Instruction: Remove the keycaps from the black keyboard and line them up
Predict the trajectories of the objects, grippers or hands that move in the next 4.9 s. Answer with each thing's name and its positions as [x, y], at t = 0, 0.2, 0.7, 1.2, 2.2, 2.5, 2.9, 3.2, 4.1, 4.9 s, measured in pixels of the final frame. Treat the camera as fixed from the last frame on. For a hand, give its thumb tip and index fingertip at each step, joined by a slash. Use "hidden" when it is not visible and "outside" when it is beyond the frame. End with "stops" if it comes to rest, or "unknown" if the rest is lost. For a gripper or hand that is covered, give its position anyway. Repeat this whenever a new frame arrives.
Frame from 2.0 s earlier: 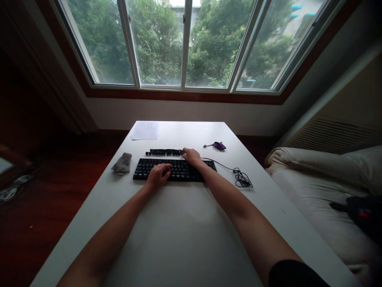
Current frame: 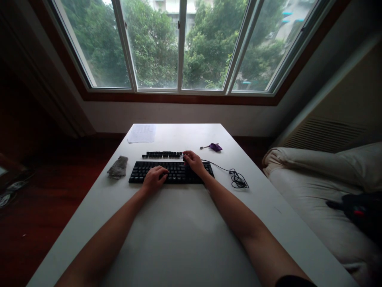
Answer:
wire keycap puller: [183, 153] [183, 153] [185, 151] [186, 151] [184, 151] [182, 156] [181, 159] [181, 159] [178, 160] [178, 163]
right hand: [185, 156]/[184, 154] [185, 157]/[183, 155] [186, 157]/[185, 156] [187, 156]/[186, 155] [186, 158]/[184, 155] [182, 160]/[181, 160] [180, 166]/[181, 164] [181, 168]/[181, 165] [177, 164]/[182, 164] [176, 165]/[181, 164]

